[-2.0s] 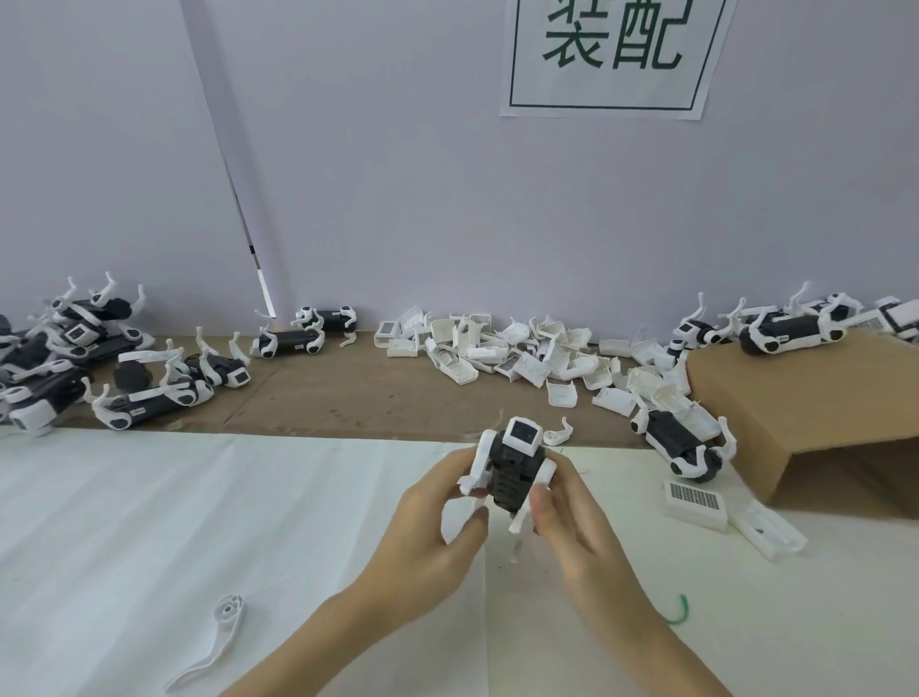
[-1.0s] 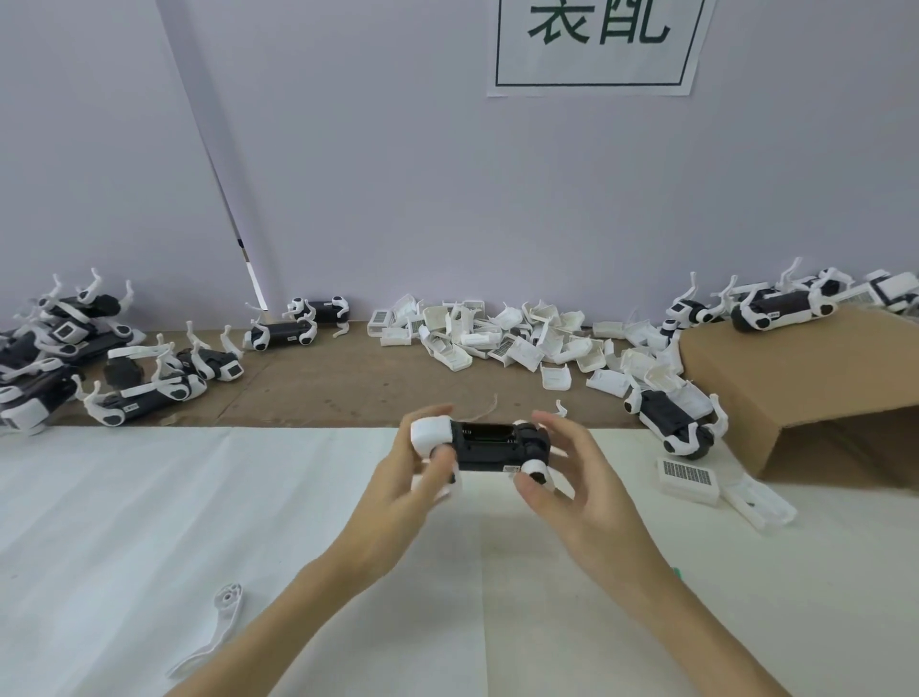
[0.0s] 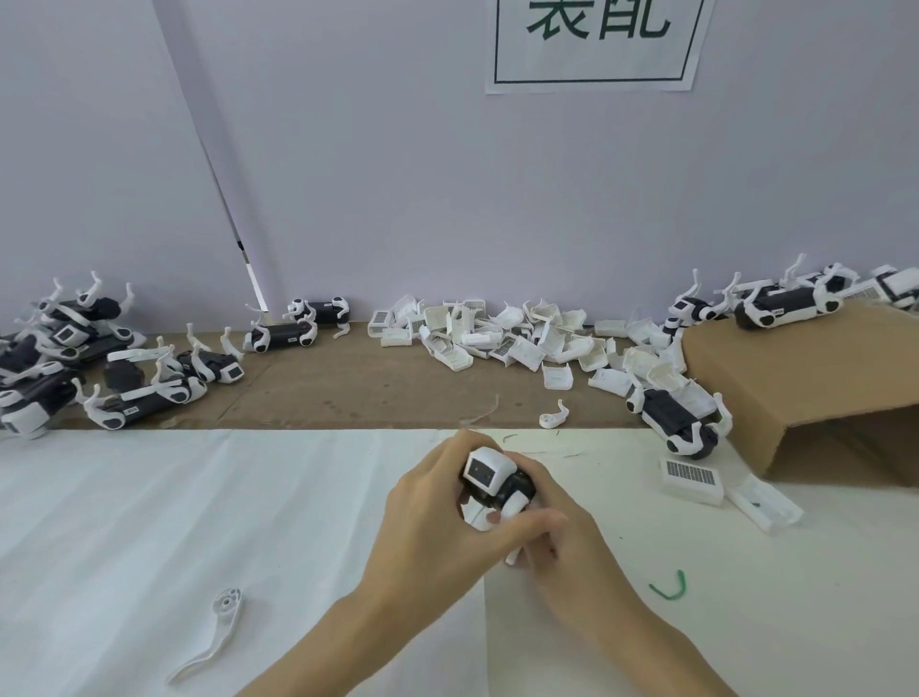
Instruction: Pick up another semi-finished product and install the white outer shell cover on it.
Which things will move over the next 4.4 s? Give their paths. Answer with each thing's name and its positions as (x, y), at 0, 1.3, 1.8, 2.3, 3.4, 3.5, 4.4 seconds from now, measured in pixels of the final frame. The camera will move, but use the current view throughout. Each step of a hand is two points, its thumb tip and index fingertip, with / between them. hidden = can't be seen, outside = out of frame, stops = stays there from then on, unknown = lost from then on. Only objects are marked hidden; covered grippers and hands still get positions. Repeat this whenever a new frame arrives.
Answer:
black and white robot dog: (498, 486) (467, 454) (472, 456) (473, 459) (478, 475) stops
white shell cover with grille: (557, 377) (557, 377) (553, 372) (558, 370) (502, 437) (497, 457) (492, 447)
left hand: (554, 513)/(505, 478) (455, 476)/(440, 438) (461, 481)/(445, 446) (461, 483)/(446, 452) (461, 496)/(450, 446) (461, 495)/(452, 447) (471, 490)/(457, 445)
right hand: (518, 514)/(489, 464) (532, 401)/(516, 387) (551, 380)/(553, 382) (553, 381)/(552, 377) (514, 422)/(505, 407) (516, 425)/(491, 431) (498, 417)/(491, 431)

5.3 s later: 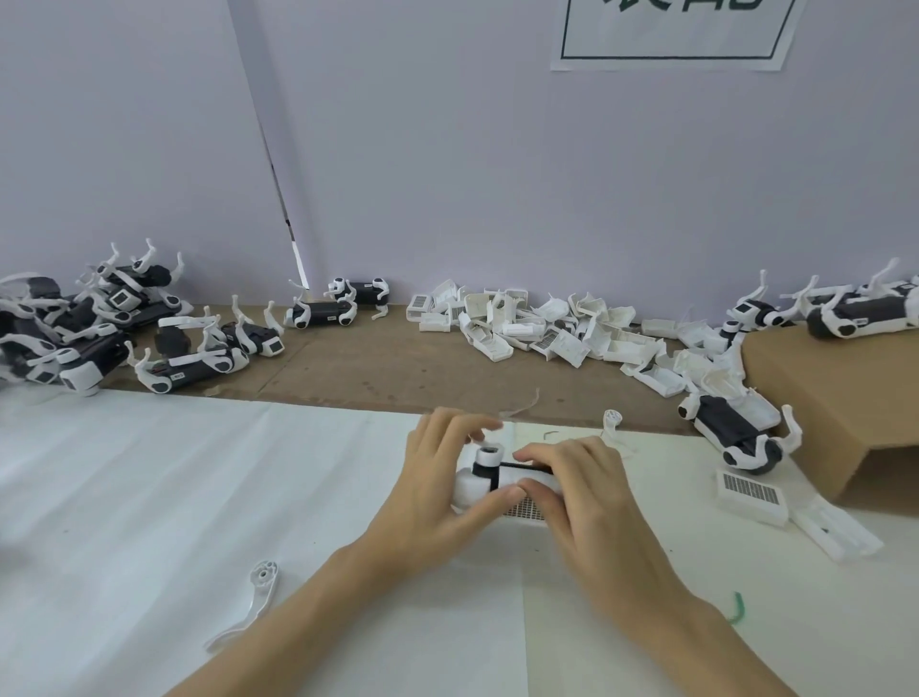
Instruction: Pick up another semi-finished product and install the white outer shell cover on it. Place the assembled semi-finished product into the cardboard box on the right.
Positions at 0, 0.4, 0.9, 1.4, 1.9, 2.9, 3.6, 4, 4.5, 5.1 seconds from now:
black and white robot dog: (505, 484) (530, 485) (529, 490) (535, 488) (518, 474) (509, 443) (859, 304) stops
white shell cover with grille: (527, 499) (527, 502) (523, 502) (537, 473) (515, 456) (507, 433) (887, 291) hidden hidden hidden
black and white robot dog: (322, 312) (322, 312) (322, 312) (322, 312) (322, 312) (322, 312) (322, 312) (322, 312) (334, 310) (502, 434)
black and white robot dog: (251, 338) (251, 338) (251, 338) (251, 338) (251, 338) (251, 338) (251, 338) (251, 338) (276, 316) (392, 398)
left hand: (518, 480)/(502, 430) (516, 482)/(517, 454) (503, 476)/(516, 468) (533, 509)/(528, 436) (512, 485)/(510, 446) (493, 440)/(481, 394) (459, 432)/(469, 442) (344, 346)/(330, 303) (336, 321)/(325, 306) (483, 433)/(492, 404)
right hand: (528, 477)/(523, 462) (535, 493)/(537, 472) (531, 486)/(530, 480) (562, 439)/(533, 474) (527, 492)/(526, 453) (538, 476)/(529, 440) (583, 323)/(560, 340) (461, 362)/(443, 377) (469, 362)/(450, 375) (562, 410)/(541, 423)

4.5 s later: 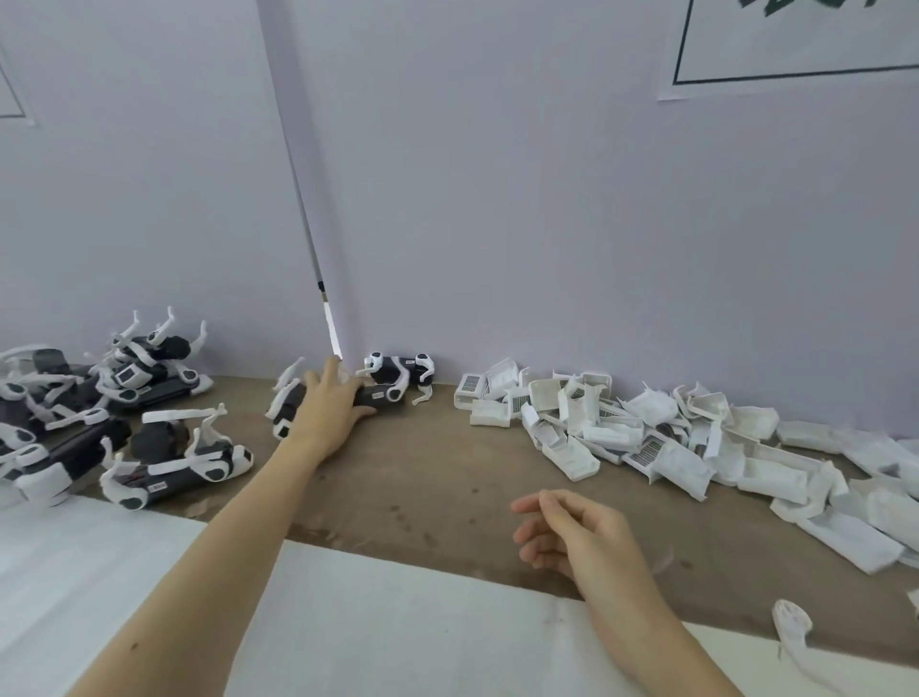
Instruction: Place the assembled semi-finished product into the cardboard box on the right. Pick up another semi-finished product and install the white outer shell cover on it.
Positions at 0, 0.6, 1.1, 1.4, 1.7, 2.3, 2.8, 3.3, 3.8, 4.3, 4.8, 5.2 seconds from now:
black and white robot dog: (366, 395) outside outside outside outside outside outside hidden hidden outside outside outside
black and white robot dog: (294, 404) (426, 616) (416, 608) stops
left hand: (369, 408)/(358, 388) (582, 666)/(592, 600) outside outside/(615, 633) outside/(639, 676) outside outside outside outside outside outside outside
right hand: (543, 495)/(515, 515) (731, 639)/(691, 663) outside outside outside outside outside outside outside outside outside/(713, 663) (878, 592)/(853, 544)

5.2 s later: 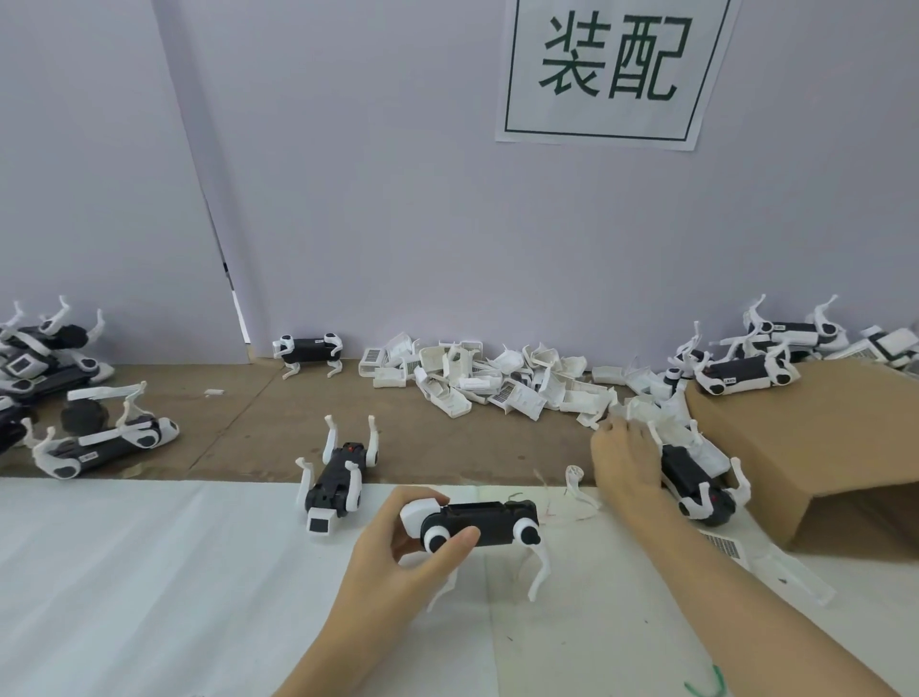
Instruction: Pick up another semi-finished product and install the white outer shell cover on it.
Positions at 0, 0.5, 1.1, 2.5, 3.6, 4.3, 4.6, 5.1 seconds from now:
black and white robot dog: (474, 523) (473, 527) (485, 536) (517, 574) (508, 566) (498, 572) stops
white shell cover with grille: (615, 424) (574, 448) (600, 517) (528, 568) (519, 584) (511, 591) (512, 593) (514, 579)
left hand: (473, 538)/(451, 505) (473, 537)/(451, 514) (487, 560)/(458, 504) (512, 600)/(515, 536) (497, 575)/(489, 505) (494, 570)/(493, 522) (498, 578)/(486, 526) (492, 531)/(479, 503)
right hand: (620, 453)/(612, 430) (563, 461)/(572, 441) (563, 515)/(584, 502) (530, 569)/(510, 533) (514, 585)/(510, 536) (515, 590)/(505, 541) (515, 588)/(501, 540) (487, 602)/(492, 527)

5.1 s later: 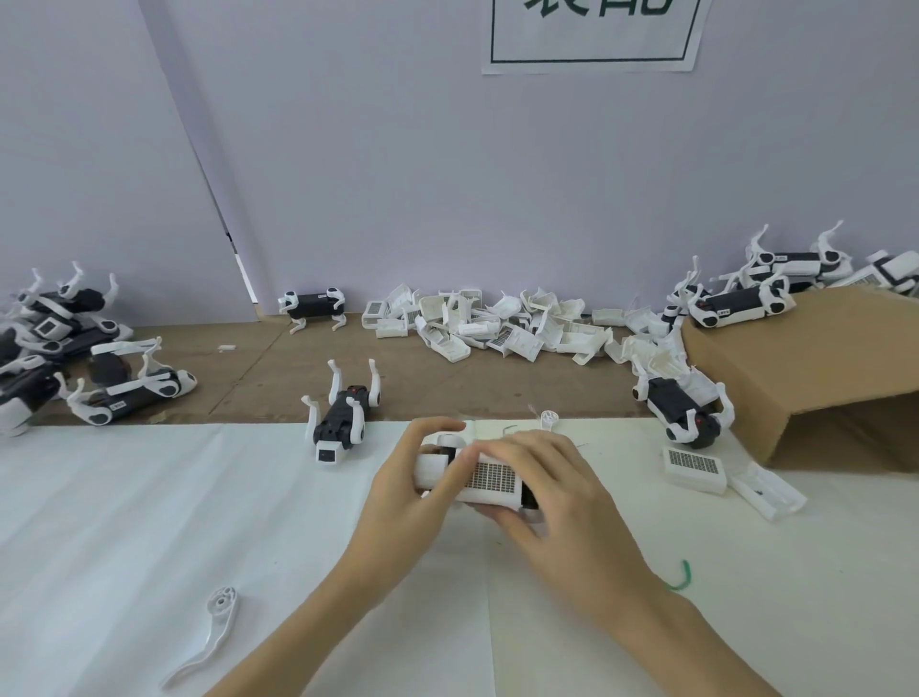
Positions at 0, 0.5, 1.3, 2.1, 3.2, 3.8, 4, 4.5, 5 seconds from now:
black and white robot dog: (478, 479) (492, 464) (492, 471) (488, 460) (493, 493) (493, 481) (505, 483) (495, 460) (496, 439)
white shell cover with grille: (490, 480) (509, 451) (512, 453) (500, 448) (496, 495) (497, 481) (511, 473) (500, 455) (492, 432)
left hand: (475, 445)/(465, 425) (485, 473)/(470, 437) (470, 472)/(466, 437) (472, 460)/(466, 444) (481, 483)/(467, 439) (487, 476)/(474, 427) (500, 512)/(483, 437) (493, 471)/(467, 463) (471, 458)/(477, 429)
right hand: (474, 508)/(477, 445) (505, 463)/(495, 432) (519, 461)/(505, 434) (501, 493)/(506, 428) (497, 492)/(499, 479) (490, 504)/(497, 466) (534, 436)/(532, 444) (501, 485)/(494, 444) (536, 454)/(524, 430)

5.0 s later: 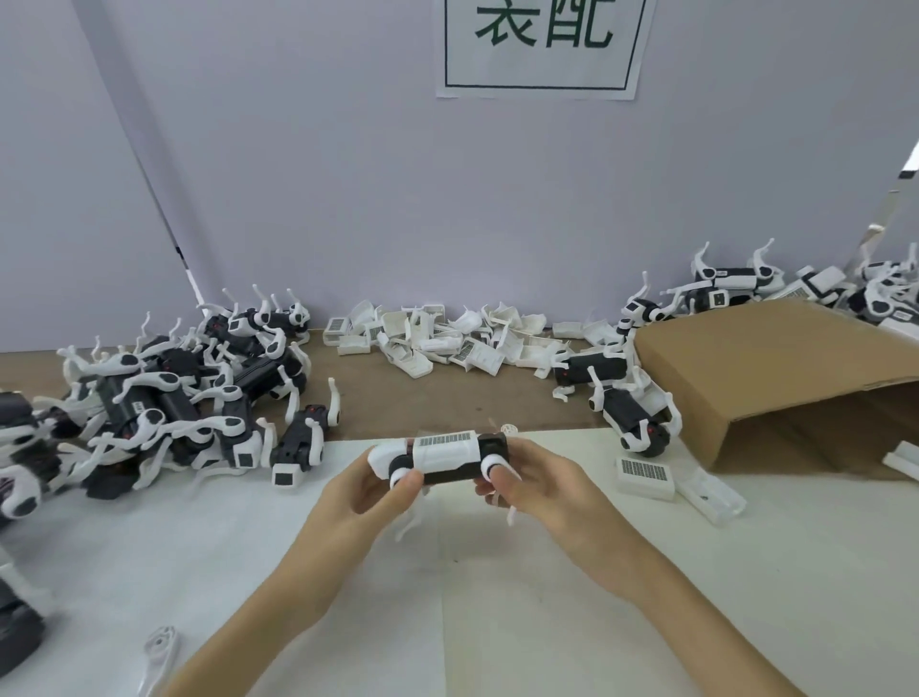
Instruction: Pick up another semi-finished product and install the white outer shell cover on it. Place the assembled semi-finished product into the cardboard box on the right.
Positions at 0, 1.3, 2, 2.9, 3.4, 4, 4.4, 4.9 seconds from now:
black and white robot dog: (442, 458) (477, 490) (556, 346) (680, 308) stops
black and white robot dog: (300, 441) (300, 441) (300, 441) (315, 438) (463, 469) (468, 478) (458, 472) (468, 499)
left hand: (422, 477)/(431, 447) (516, 543)/(477, 449) (395, 460)/(387, 429) (325, 473)/(297, 449) (418, 469)/(400, 419) (411, 506)/(438, 453) (422, 463)/(431, 445) (478, 501)/(475, 455)
right hand: (488, 470)/(479, 446) (477, 518)/(466, 504) (591, 340)/(560, 358) (500, 474)/(475, 495) (508, 450)/(480, 451) (510, 442)/(467, 474) (477, 490)/(471, 442) (466, 511)/(439, 477)

